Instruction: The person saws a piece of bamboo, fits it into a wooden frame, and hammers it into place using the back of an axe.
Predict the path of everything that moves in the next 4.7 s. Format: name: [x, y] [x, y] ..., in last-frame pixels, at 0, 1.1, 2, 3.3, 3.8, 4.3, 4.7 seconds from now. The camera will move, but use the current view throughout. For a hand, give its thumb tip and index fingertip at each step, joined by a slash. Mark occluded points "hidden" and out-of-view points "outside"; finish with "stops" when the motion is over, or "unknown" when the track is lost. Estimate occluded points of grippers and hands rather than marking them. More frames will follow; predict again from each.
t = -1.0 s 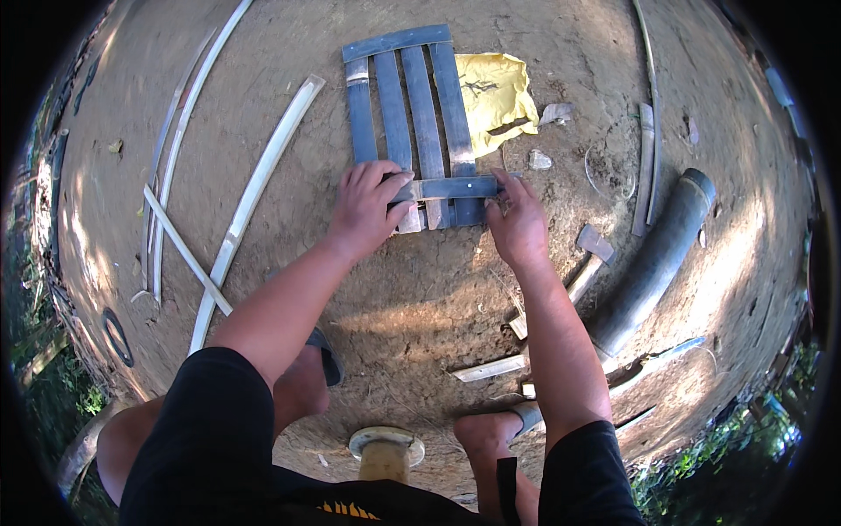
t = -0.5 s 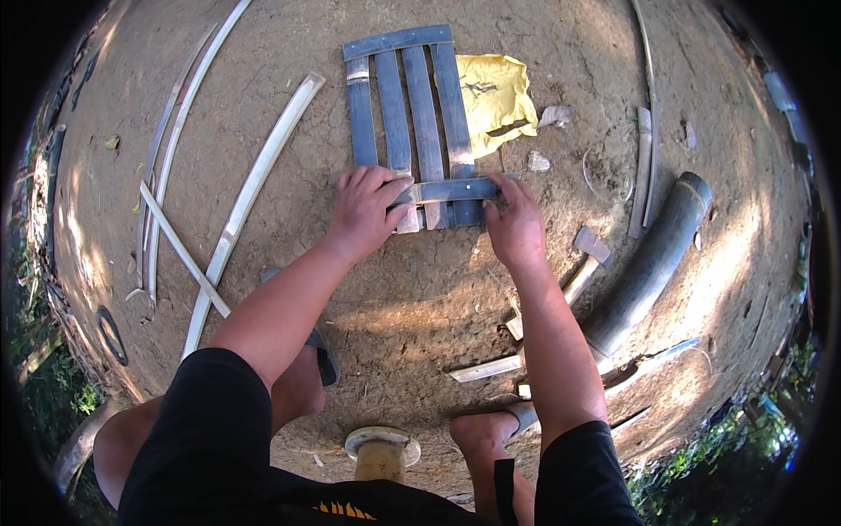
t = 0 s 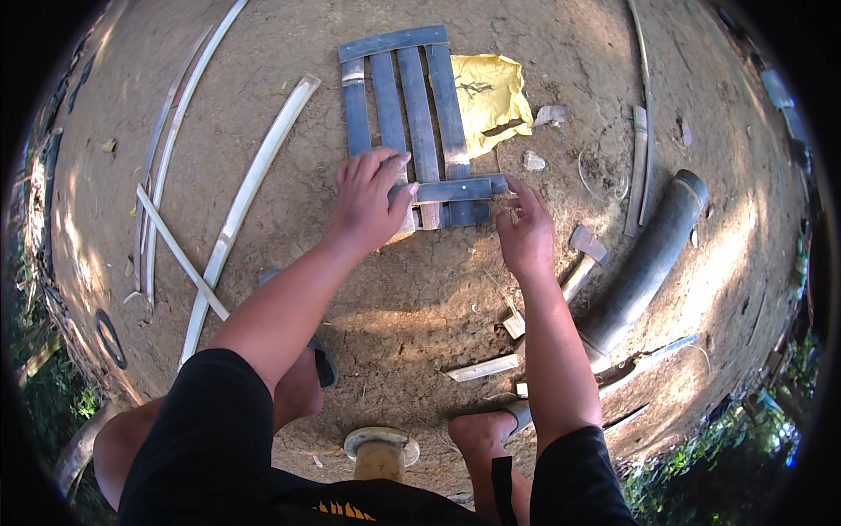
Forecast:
axe with wooden handle: [578, 270] [578, 270] [578, 270] [578, 270] [575, 275] [555, 280] [488, 242]
left hand: [410, 186]/[405, 156] [431, 144]/[425, 122] stops
right hand: [505, 216]/[511, 180] [522, 325]/[536, 308] [521, 305]/[544, 284] [489, 199]/[485, 169] [541, 314]/[573, 295] [521, 330]/[537, 308] [490, 304]/[506, 269]

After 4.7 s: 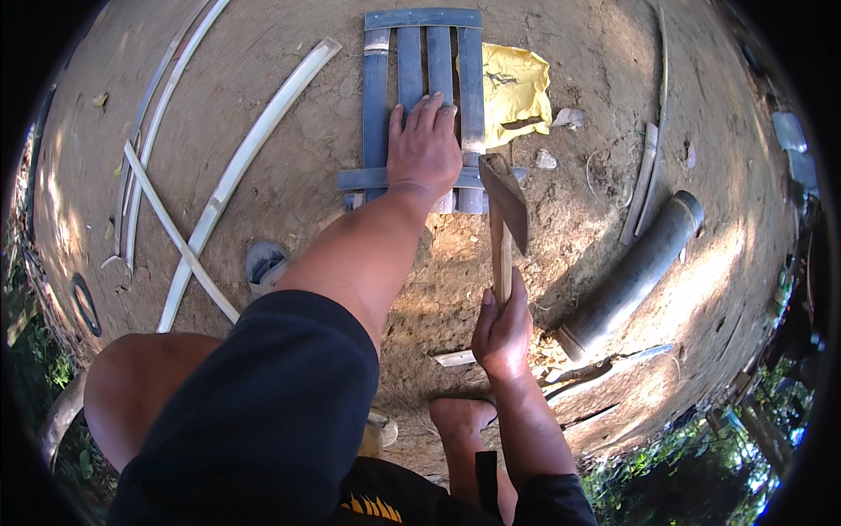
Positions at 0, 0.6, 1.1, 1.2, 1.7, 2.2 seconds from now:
axe with wooden handle: [502, 237] [536, 220] [550, 217] [509, 217] [557, 180] [523, 201]
right hand: [489, 294]/[508, 262] [507, 295]/[536, 262] [519, 290]/[546, 255] [512, 297]/[534, 264] [534, 286]/[565, 240] [525, 286]/[547, 245]

